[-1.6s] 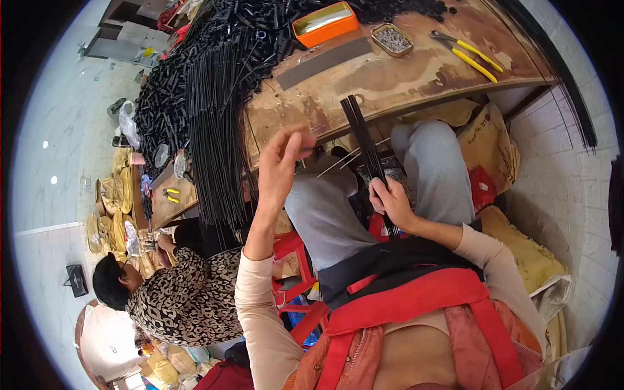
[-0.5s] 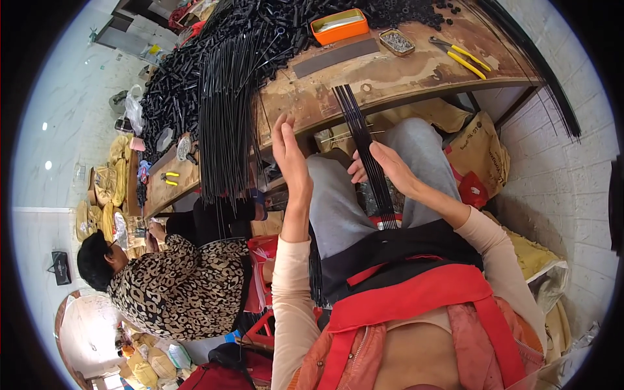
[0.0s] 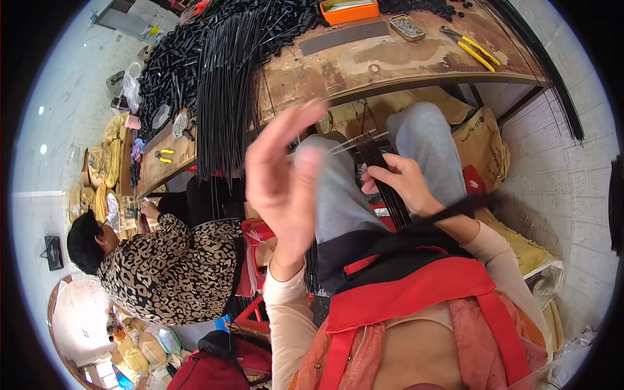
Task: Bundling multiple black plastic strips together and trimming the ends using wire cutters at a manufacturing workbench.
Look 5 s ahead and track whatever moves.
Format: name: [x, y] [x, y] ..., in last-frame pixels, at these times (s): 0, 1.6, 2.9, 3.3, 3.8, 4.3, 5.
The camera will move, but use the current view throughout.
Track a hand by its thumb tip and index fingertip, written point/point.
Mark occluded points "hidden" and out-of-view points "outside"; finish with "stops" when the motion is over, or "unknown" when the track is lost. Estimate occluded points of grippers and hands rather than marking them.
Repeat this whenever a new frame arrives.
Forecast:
bundle of black strips: [386, 185] [367, 193] hidden [370, 191] [371, 190] [365, 189] [362, 184]
thin metal wires: [351, 143] [327, 158] [328, 153] [331, 156] [331, 157] [324, 154] [321, 147]
left hand: [314, 143]/[289, 100] [295, 165]/[297, 174] [295, 158]/[298, 168] [298, 160]/[301, 169] [295, 162]/[298, 172] [289, 158]/[292, 169] [289, 152]/[292, 164]
right hand: [372, 170]/[367, 171] [354, 182]/[351, 182] unknown

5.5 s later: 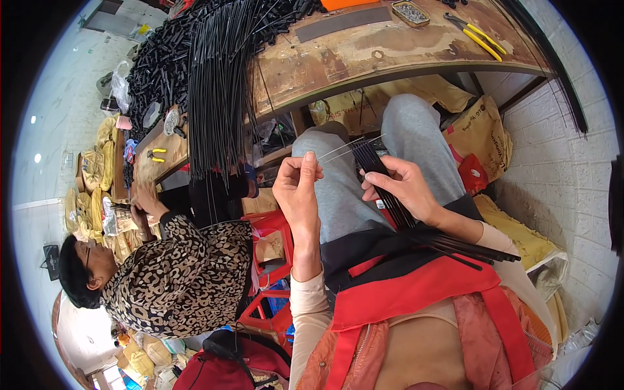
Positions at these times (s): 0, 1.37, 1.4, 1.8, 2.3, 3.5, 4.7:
bundle of black strips: [384, 186] [384, 184] [384, 183] [387, 179] [397, 168] [396, 164] [390, 219]
thin metal wires: [343, 150] [358, 141] [359, 138] [368, 132] [372, 125] [364, 121] [360, 158]
left hand: [309, 155]/[313, 167] [322, 144]/[341, 145] [323, 144]/[343, 145] [335, 137]/[353, 141] [306, 19]/[306, 17] [299, 8]/[296, 6] [301, 145]/[310, 133]
right hand: [370, 175]/[365, 175] [369, 170]/[363, 170] [370, 171]/[364, 170] [376, 166]/[371, 166] [384, 154]/[379, 153] [384, 144]/[380, 143] [370, 193]/[367, 192]

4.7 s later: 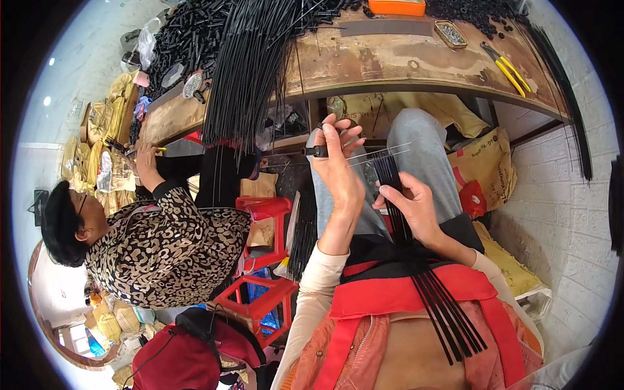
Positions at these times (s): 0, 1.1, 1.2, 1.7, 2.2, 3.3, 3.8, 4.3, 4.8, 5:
bundle of black strips: [399, 219] [407, 222] [408, 221] [409, 223] hidden [409, 226] stops
black plastic flanged sleeve: [318, 151] [330, 158] [335, 159] [337, 163] [340, 162] [337, 162] [339, 165] [345, 184] [345, 179] [345, 175]
small black plastic tube: [323, 127] [356, 142] [361, 141] [367, 146] [369, 146] [370, 143] [373, 147] [376, 155] stops
thin metal wires: [380, 154] [396, 151] [398, 150] [399, 153] [400, 154] [399, 152] [401, 151] [398, 156] [394, 158] [391, 157]
left hand: [327, 128]/[336, 119] [355, 147]/[360, 144] [359, 148]/[365, 148] [362, 152]/[367, 141] [367, 153]/[367, 140] [364, 152]/[369, 141] [368, 156]/[373, 144] [379, 173]/[374, 153] stops
right hand: [384, 190]/[380, 188] [395, 186]/[391, 185] [397, 186]/[393, 185] [397, 190]/[393, 191] unknown

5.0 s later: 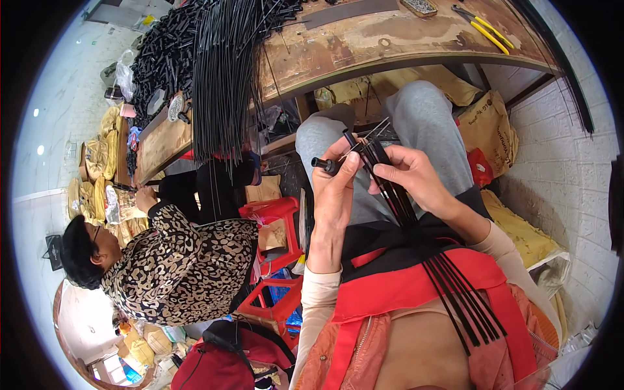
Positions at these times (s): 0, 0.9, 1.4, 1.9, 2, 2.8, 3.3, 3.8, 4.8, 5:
black plastic flanged sleeve: [326, 165] [331, 165] [337, 167] [321, 153] [319, 126] [344, 110] [348, 113] [349, 113] [349, 124] [351, 123]
thin metal wires: [370, 137] [378, 136] [377, 137] [378, 135] [375, 134] [382, 130] [383, 132] [380, 129] [383, 135] [385, 131]
left hand: [355, 154]/[353, 137] [353, 154]/[358, 139] [356, 157]/[369, 149] [333, 133]/[344, 112] [342, 110]/[349, 88] [354, 122]/[354, 107] [358, 125]/[349, 116] [355, 124]/[353, 108] [361, 154]/[347, 115] [362, 157]/[357, 130]
right hand: [378, 167]/[376, 168] [380, 169]/[374, 168] [384, 169]/[376, 168] [380, 167]/[368, 158] [379, 168]/[366, 159] [383, 164]/[374, 160] [384, 167]/[375, 161] [382, 162]/[371, 157] [386, 171]/[368, 164] [385, 169]/[369, 163]

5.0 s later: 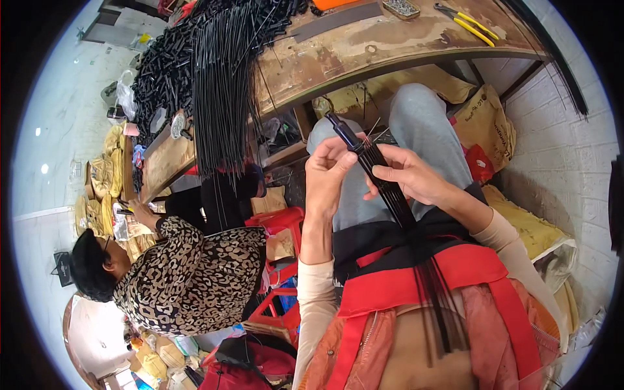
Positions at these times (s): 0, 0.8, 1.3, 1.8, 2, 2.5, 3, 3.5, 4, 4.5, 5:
bundle of black strips: [400, 208] [363, 178] [362, 172] [360, 171] [360, 172] [368, 174] [365, 168] [367, 188] [364, 183] [350, 167] [353, 171]
black plastic flanged sleeve: [341, 129] [316, 122] [313, 114] [307, 116] [306, 119] [312, 128] [323, 103] [327, 114] [330, 127] [315, 116] [321, 131]
thin metal wires: [373, 134] [357, 125] [354, 116] [346, 118] [344, 119] [352, 117] [359, 115] [364, 129] [367, 135] [341, 120] [341, 127]
left hand: [353, 159]/[347, 134] [331, 149]/[330, 127] [327, 139]/[328, 120] [309, 133]/[326, 120] [307, 138]/[325, 125] [332, 151]/[328, 126] [329, 138]/[341, 122] [359, 153]/[351, 141] [371, 150]/[359, 142] [355, 134]/[348, 128] [353, 140]/[347, 134]
right hand: [376, 169]/[361, 164] [357, 161]/[355, 152] [357, 152]/[356, 148] [352, 152]/[349, 150] [351, 153]/[348, 152] [358, 156]/[359, 157] [363, 149]/[360, 149] [366, 165]/[369, 156] [370, 170]/[372, 164] [357, 145]/[352, 140] [356, 149]/[349, 145]

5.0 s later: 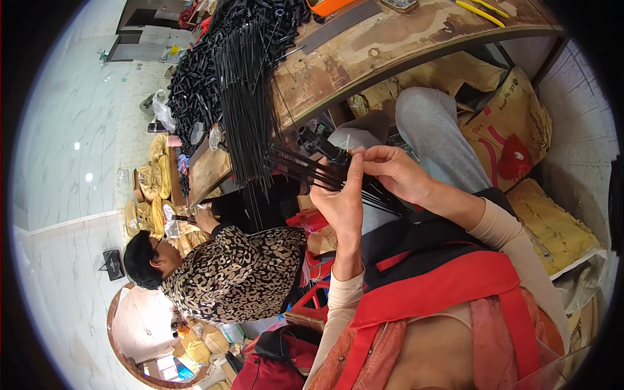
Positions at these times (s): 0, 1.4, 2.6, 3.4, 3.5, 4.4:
bundle of black strips: [361, 186] [363, 191] [378, 158] [376, 184] [381, 191] [373, 186]
yellow-handled wire cutters: [478, 8] [478, 8] [429, 139] [432, 192] [445, 216] [437, 208]
black plastic flanged sleeve: [329, 150] [331, 159] [360, 126] [374, 156] [387, 171] [376, 160]
thin metal wires: [347, 144] [353, 155] [395, 141] [404, 171] hidden hidden
left hand: [357, 157]/[351, 151] [363, 170]/[368, 161] [389, 151]/[398, 134] [407, 186]/[410, 151] [420, 199]/[421, 160] [399, 194]/[414, 158]
right hand: [364, 164]/[358, 159] [368, 173]/[350, 168] [452, 156]/[418, 136] [459, 187]/[431, 165] [447, 250]/[440, 223] [450, 186]/[460, 237]

